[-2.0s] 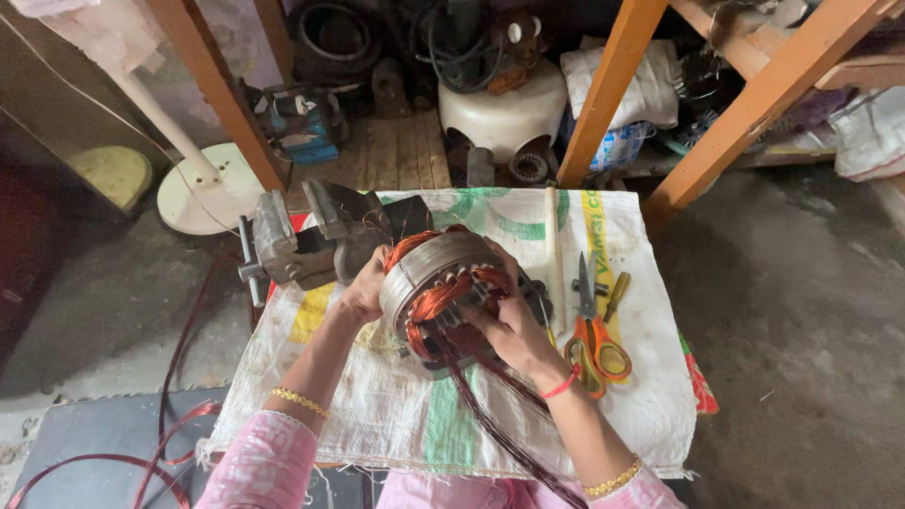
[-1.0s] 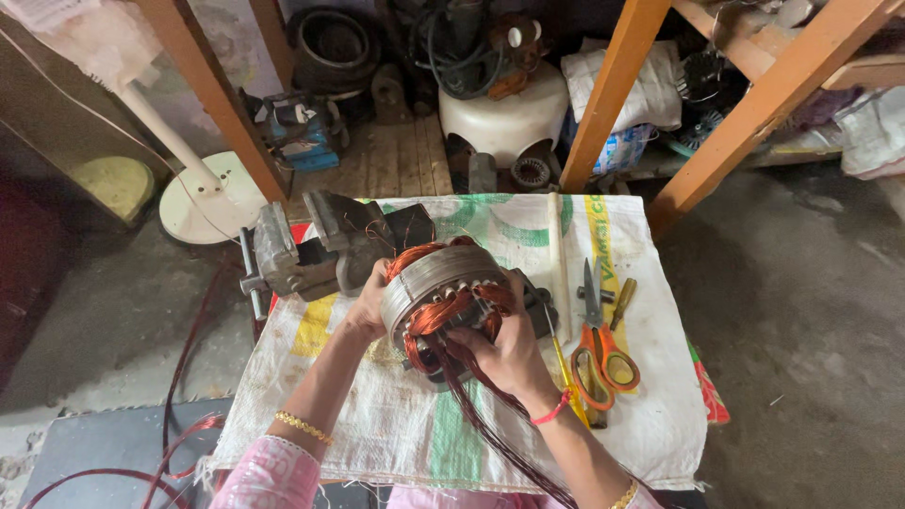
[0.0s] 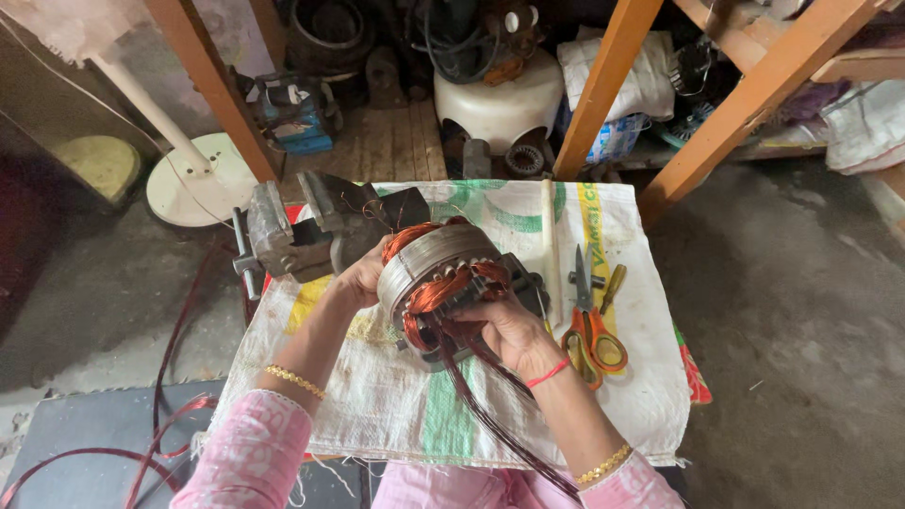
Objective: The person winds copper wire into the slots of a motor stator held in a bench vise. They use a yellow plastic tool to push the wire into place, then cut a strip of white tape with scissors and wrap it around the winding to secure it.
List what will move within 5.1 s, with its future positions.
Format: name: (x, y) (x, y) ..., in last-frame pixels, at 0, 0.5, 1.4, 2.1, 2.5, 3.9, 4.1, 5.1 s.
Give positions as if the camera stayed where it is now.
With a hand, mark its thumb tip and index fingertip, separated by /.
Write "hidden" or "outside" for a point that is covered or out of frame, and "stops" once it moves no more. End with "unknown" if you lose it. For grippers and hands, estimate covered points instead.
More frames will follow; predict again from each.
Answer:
motor stator with copper windings: (443, 280) (441, 288) (443, 277) (445, 280) (446, 283) (428, 293) (422, 291) (431, 288)
long loop of dark copper wire: (502, 436) (499, 439) (502, 426) (504, 431) (502, 427) (568, 405) (529, 398) (498, 431)
left hand: (415, 271)/(433, 240) (417, 272)/(426, 245) (406, 268)/(401, 246) (412, 267)/(423, 246) (417, 271)/(436, 255) (378, 262)/(389, 256) (383, 264)/(396, 259) (406, 264)/(404, 262)
right hand: (460, 316)/(459, 281) (455, 326)/(462, 279) (447, 312)/(509, 228) (465, 314)/(464, 271) (464, 321)/(461, 282) (590, 387)/(581, 384) (521, 359)/(520, 332) (461, 335)/(448, 336)

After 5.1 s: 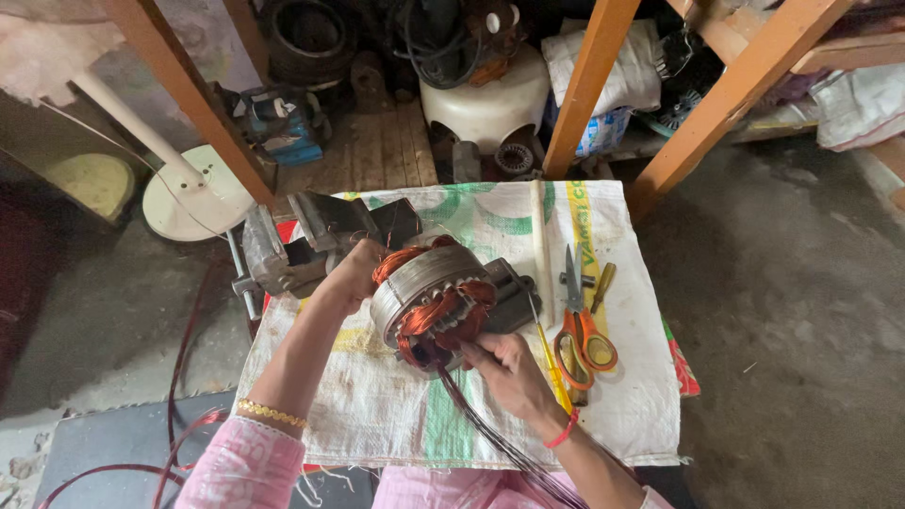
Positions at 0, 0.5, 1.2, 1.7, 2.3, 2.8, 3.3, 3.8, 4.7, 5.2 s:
motor stator with copper windings: (431, 296) (426, 292) (435, 281) (437, 280) (436, 286) (429, 293) (430, 287) (424, 276) (423, 283) (419, 287)
long loop of dark copper wire: (509, 450) (507, 441) (549, 427) (580, 447) (565, 437) (558, 447) (568, 451) (540, 451) stops
left hand: (404, 273)/(401, 270) (408, 269)/(408, 266) (411, 264)/(398, 250) (405, 259)/(404, 260) (398, 241)/(402, 249) (404, 259)/(407, 256) (398, 243)/(403, 248) (402, 248)/(407, 242) (419, 255)/(425, 258) (410, 267)/(419, 254)
right hand: (464, 349)/(451, 350) (458, 356)/(466, 341) (433, 358)/(441, 326) (463, 412)/(456, 395) (450, 347)/(459, 331) (455, 345)/(449, 342) (443, 346)/(468, 356) (468, 316)/(504, 280) (458, 275)/(441, 215) (459, 279)/(434, 219)

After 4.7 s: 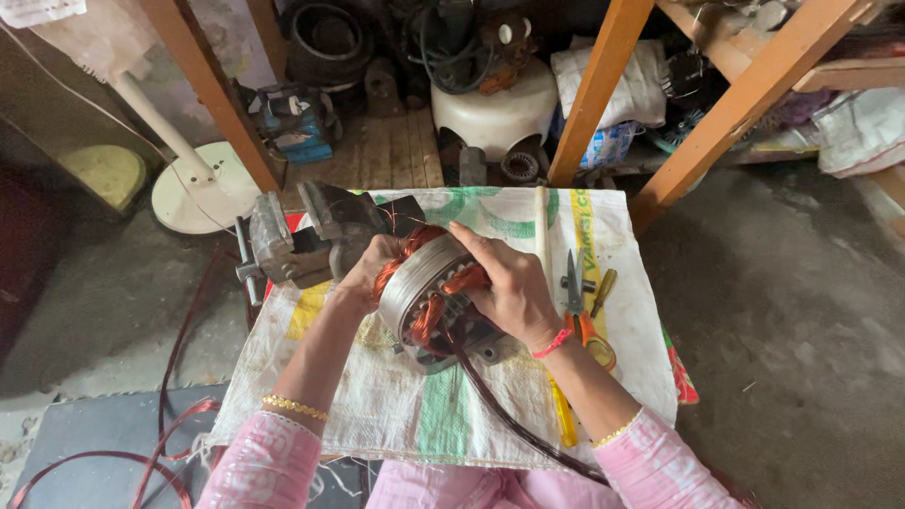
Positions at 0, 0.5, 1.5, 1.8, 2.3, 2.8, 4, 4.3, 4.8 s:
long loop of dark copper wire: (530, 434) (530, 434) (618, 415) (611, 412) (606, 412) (610, 409) (649, 408) (654, 414) (649, 422)
left hand: (427, 261)/(432, 264) (418, 271)/(426, 260) (405, 274)/(414, 266) (410, 276)/(418, 269) (415, 274)/(425, 265) (419, 275)/(426, 268) (402, 263)/(401, 255) (400, 257)/(402, 247) (406, 264)/(414, 256)
right hand: (466, 278)/(454, 220) (467, 282)/(449, 223) (443, 343)/(457, 311) (438, 342)/(442, 317) (443, 342)/(446, 317) (447, 338)/(454, 320) (458, 312)/(453, 300) (460, 312)/(455, 298) (449, 314)/(459, 298)

